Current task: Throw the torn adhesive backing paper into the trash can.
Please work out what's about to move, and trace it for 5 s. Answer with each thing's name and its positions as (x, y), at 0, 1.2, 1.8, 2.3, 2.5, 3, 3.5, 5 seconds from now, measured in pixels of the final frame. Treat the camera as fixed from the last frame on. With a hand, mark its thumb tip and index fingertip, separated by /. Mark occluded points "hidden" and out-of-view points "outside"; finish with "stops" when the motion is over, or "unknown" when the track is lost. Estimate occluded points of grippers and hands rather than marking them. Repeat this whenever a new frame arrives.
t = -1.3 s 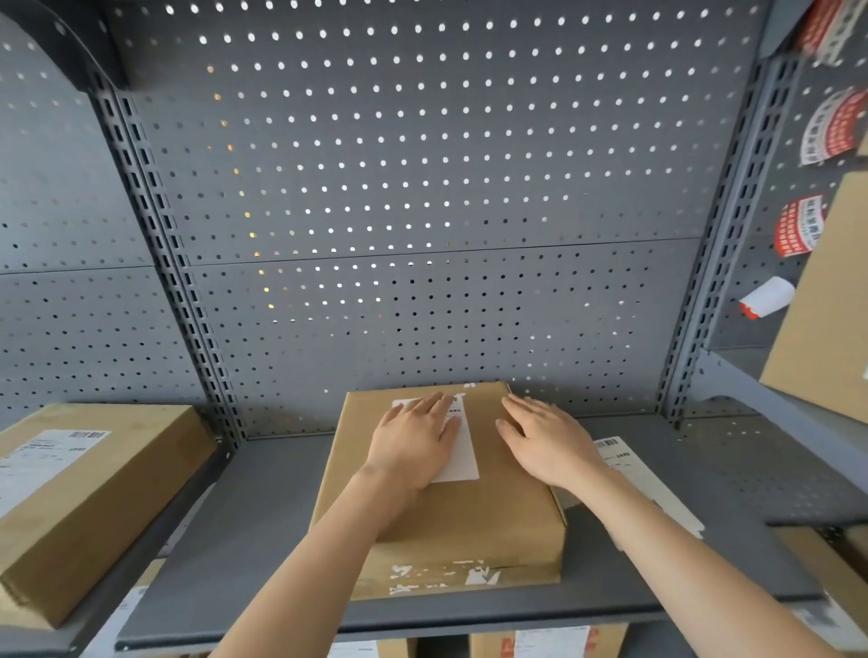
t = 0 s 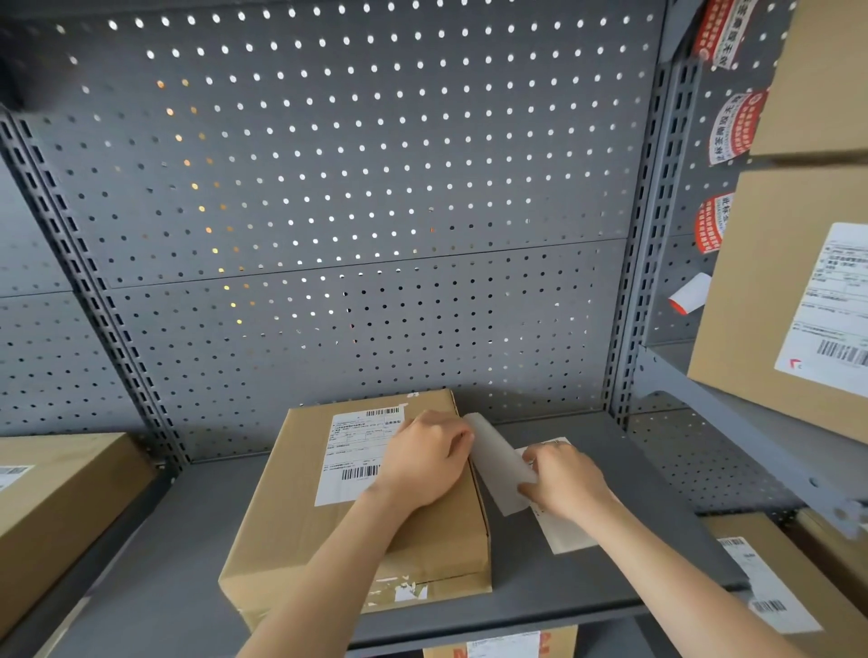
white adhesive backing paper: (499, 464) (267, 455) outside outside outside outside outside hidden
left hand: (466, 430)/(470, 433) (226, 462)/(216, 427) outside outside outside outside outside outside
right hand: (519, 481)/(524, 463) (330, 454)/(314, 444) (61, 592)/(40, 589) outside outside outside outside outside

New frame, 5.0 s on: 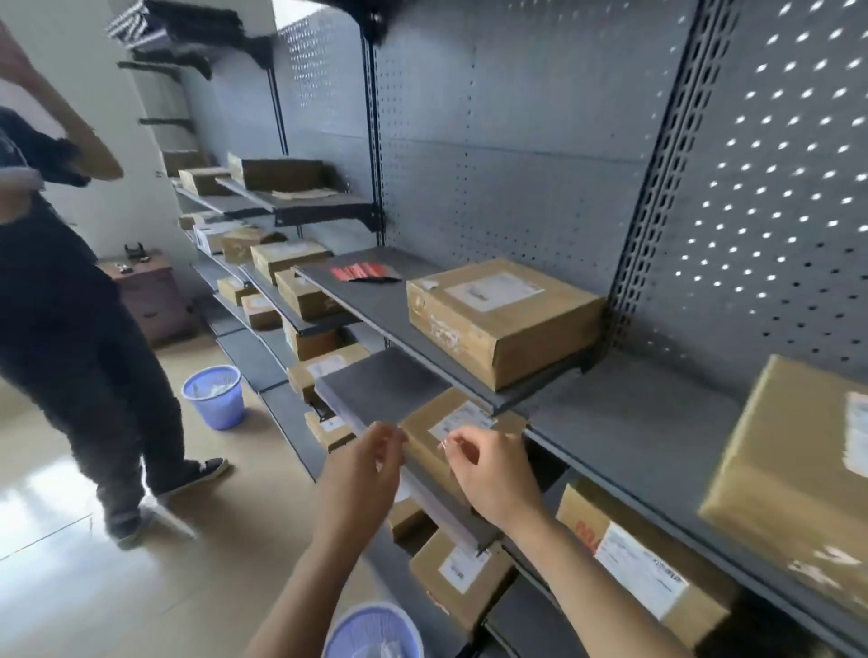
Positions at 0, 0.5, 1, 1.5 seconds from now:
left hand: (399, 433)/(408, 442) (664, 382)/(672, 399) outside outside
right hand: (445, 439)/(443, 455) (728, 399)/(705, 420) outside outside

